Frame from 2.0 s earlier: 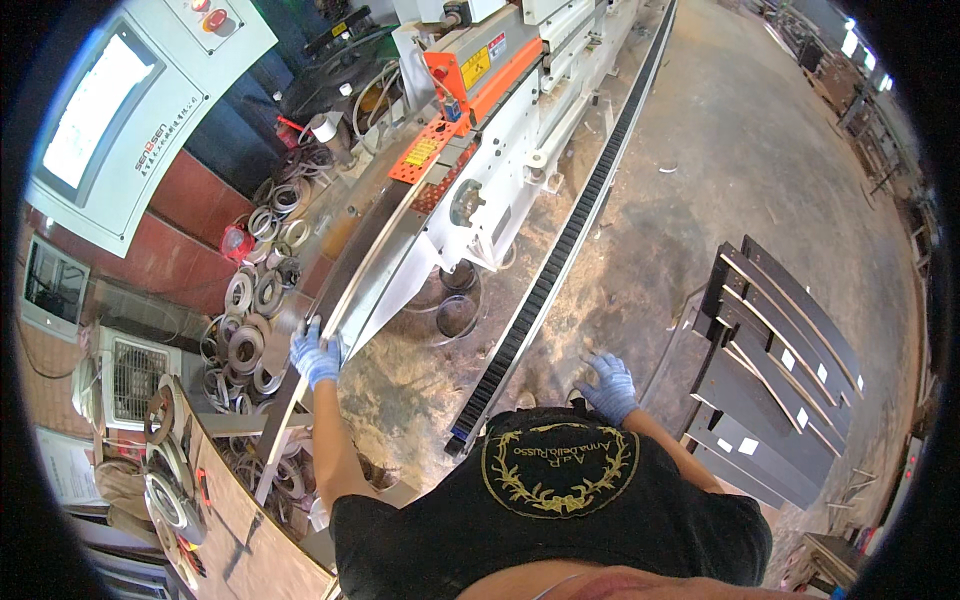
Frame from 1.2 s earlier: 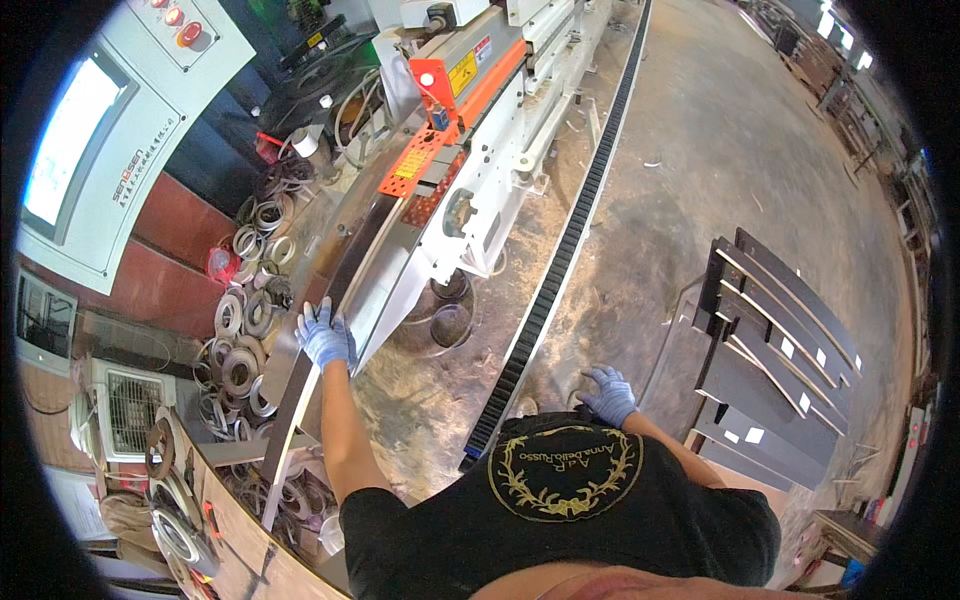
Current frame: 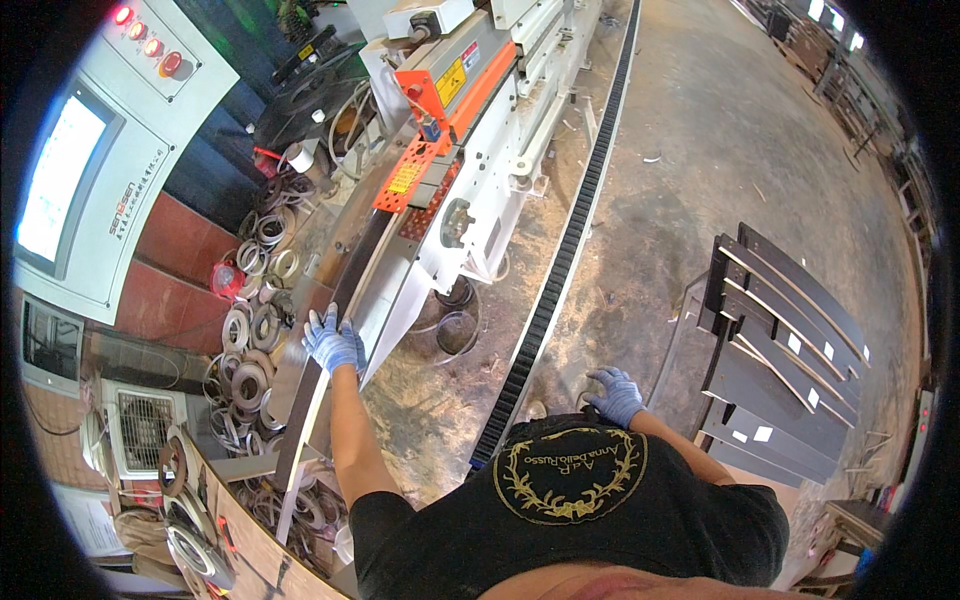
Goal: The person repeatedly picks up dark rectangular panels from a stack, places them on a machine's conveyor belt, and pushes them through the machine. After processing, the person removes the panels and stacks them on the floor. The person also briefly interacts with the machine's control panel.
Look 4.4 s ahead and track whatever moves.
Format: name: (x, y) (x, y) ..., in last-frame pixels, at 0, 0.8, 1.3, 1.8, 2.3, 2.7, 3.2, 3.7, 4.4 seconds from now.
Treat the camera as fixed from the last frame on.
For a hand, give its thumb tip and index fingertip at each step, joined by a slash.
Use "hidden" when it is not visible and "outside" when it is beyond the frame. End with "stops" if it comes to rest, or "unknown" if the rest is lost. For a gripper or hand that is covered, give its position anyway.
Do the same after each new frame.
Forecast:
long narrow dark panel: (326, 339) (412, 268) (412, 268) (412, 268) (412, 268) hidden hidden hidden hidden
long narrow dark panel: (780, 363) (780, 363) (784, 313) (774, 344) (615, 365) (455, 370) (336, 345) (333, 325) hidden
left hand: (347, 322)/(332, 307) (450, 295)/(437, 271) (501, 353)/(485, 328) (616, 340)/(619, 341) (543, 394)/(522, 345) (439, 405)/(416, 367) (345, 360)/(326, 337) (352, 310)/(337, 292) unknown
right hand: (585, 397)/(593, 374) (724, 309)/(738, 289) (710, 287)/(716, 269) (656, 376)/(657, 337) (625, 358)/(616, 334) (551, 393)/(542, 355) (582, 401)/(590, 372) (589, 407)/(600, 378) (578, 408)/(590, 382)

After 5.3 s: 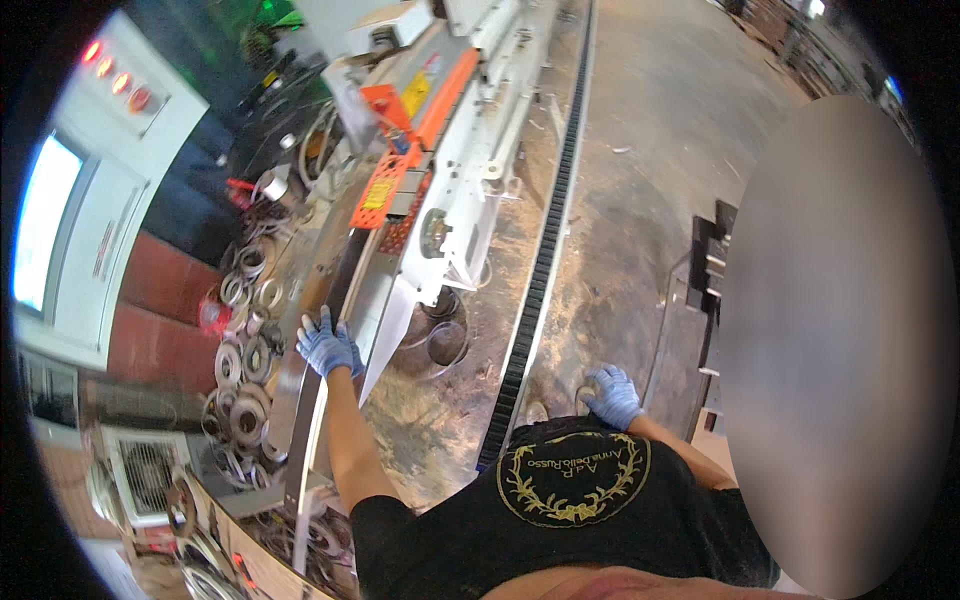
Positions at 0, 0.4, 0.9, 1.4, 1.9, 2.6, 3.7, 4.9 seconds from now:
long narrow dark panel: (322, 337) (351, 303) (369, 259) (369, 259) (369, 259) hidden hidden hidden
long narrow dark panel with end label: (789, 266) (789, 266) (765, 252) (732, 272) (580, 349) (407, 392) (313, 368) (315, 364)
left hand: (339, 325)/(320, 310) (362, 273)/(345, 257) (464, 371)/(443, 352) (620, 354)/(619, 340) (466, 427)/(464, 411) (385, 445)/(354, 422) (336, 346)/(317, 328) (337, 341)/(319, 325)
right hand: (583, 398)/(587, 373) (689, 324)/(702, 299) (727, 254)/(728, 227) (641, 346)/(632, 309) (634, 297)/(618, 278) (525, 385)/(514, 357) (577, 400)/(581, 374) (577, 398)/(578, 375)

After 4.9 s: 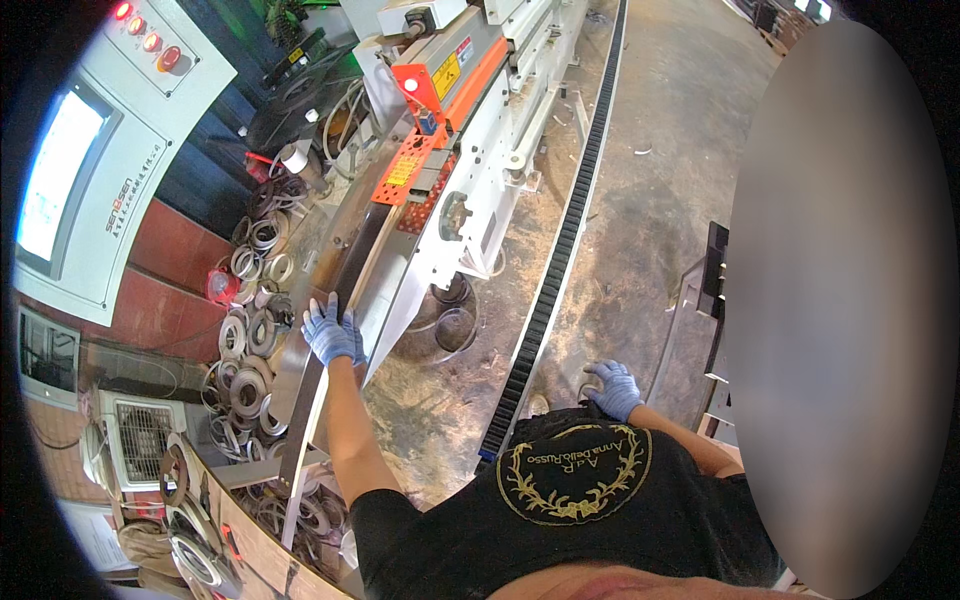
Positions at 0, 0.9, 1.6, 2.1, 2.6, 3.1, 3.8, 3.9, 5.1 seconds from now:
long narrow dark panel with end label: (329, 330) (478, 248) (478, 248) (478, 248) hidden hidden hidden hidden hidden
narrow dark panel with white label: hidden (795, 344) (769, 342) (635, 302) (394, 335) (348, 315) (351, 279) stops
left hand: (350, 312)/(332, 295) (481, 281)/(452, 249) (622, 362)/(613, 342) (473, 369)/(483, 361) (341, 471)/(349, 457) (346, 386)/(318, 372) (358, 292)/(344, 274) stops
right hand: (585, 392)/(588, 369) (728, 360)/(743, 334) (672, 368)/(671, 338) (658, 358)/(672, 328) (594, 373)/(599, 342) (590, 380)/(597, 350) (605, 389)/(615, 364) stops

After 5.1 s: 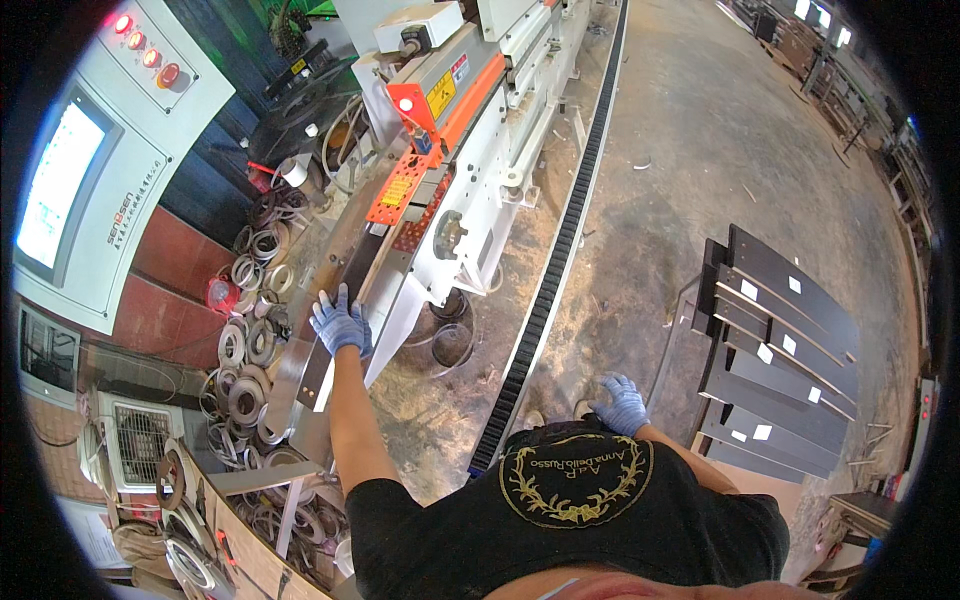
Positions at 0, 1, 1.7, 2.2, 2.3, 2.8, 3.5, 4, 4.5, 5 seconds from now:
narrow dark panel with white label: (343, 292) (410, 248) (410, 248) hidden hidden hidden hidden hidden hidden hidden
narrow dark panel with white label: (778, 376) (785, 386) (698, 379) (469, 307) (423, 320) (363, 304) (362, 267) (362, 263) (371, 247) (379, 233)
left hand: (357, 303)/(342, 285) (491, 316)/(483, 291) (610, 385)/(612, 376) (393, 389)/(404, 379) (368, 401)/(378, 392) (349, 371)/(310, 367) (353, 312)/(331, 296) (358, 304)/(335, 288) unknown
right hand: (591, 406)/(602, 380) (725, 390)/(737, 366) (617, 401)/(617, 367) (614, 387)/(625, 359) (608, 392)/(618, 364) (606, 396)/(613, 371) (600, 404)/(611, 382) (598, 403)/(610, 380) (596, 401)/(608, 380) (647, 419)/(663, 399)

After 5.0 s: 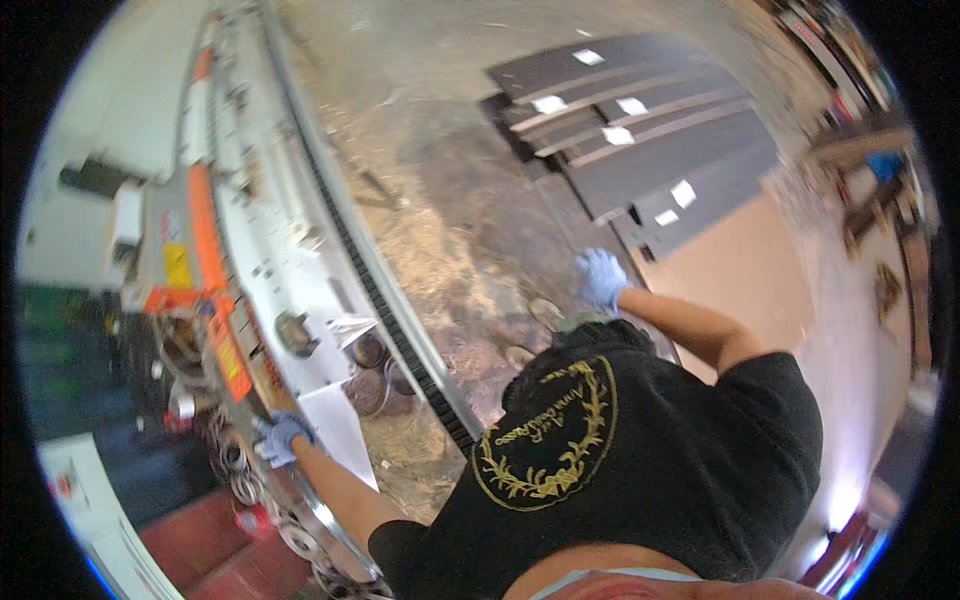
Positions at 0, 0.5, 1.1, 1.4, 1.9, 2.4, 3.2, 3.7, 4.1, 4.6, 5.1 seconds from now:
narrow dark panel with white label: (255, 393) (245, 357) hidden hidden hidden hidden hidden hidden hidden hidden hidden
narrow dark panel with white label: (710, 180) (716, 181) (586, 276) (544, 313) (367, 450) (304, 494) (295, 472) (289, 458) (263, 384) stops
short dark panel with white label: (675, 97) (675, 97) (675, 97) (675, 97) (675, 97) (675, 97) (675, 97) (675, 97) (675, 97) (670, 96) (559, 191)
left hand: (272, 420)/(252, 429) (396, 349)/(364, 340) (466, 338)/(456, 319) (478, 371)/(426, 343) (407, 459)/(362, 452) (322, 473)/(297, 473) unknown
right hand: (575, 291)/(572, 262) (641, 219)/(627, 198) (571, 299)/(540, 258) (559, 314)/(533, 286) (492, 354)/(465, 319) (511, 347)/(496, 311) (514, 353)/(500, 321) (529, 333)/(519, 302) (586, 180)/(575, 155) (624, 131)/(608, 104) (523, 270)/(492, 234)

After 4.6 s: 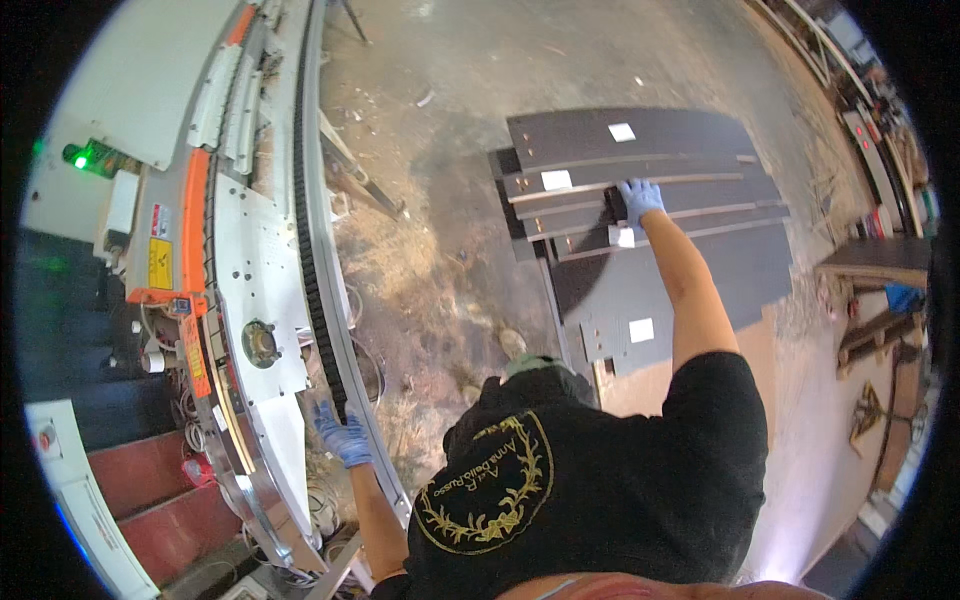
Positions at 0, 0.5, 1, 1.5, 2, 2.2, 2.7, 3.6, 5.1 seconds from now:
short dark panel with white label: (690, 196) (505, 326) (277, 476) (247, 476) (238, 467) (236, 462) (232, 426) (216, 376) hidden
long narrow dark panel with white label: (622, 171) (622, 171) (622, 171) (622, 171) (622, 171) (622, 171) (622, 171) (628, 175) (260, 520)
left hand: (344, 405)/(321, 391) (431, 377)/(428, 357) (321, 550)/(321, 536) (297, 510)/(274, 517) (281, 495)/(261, 502) (278, 490)/(258, 497) (260, 458)/(243, 467) (395, 379)/(366, 359) (285, 494)/(260, 492)
right hand: (630, 220)/(623, 185) (463, 372)/(441, 332) (432, 401)/(410, 372) (427, 421)/(412, 393) (424, 426)/(408, 397) (422, 424)/(403, 397) (448, 405)/(445, 371) (517, 227)/(514, 200) (400, 442)/(376, 420)

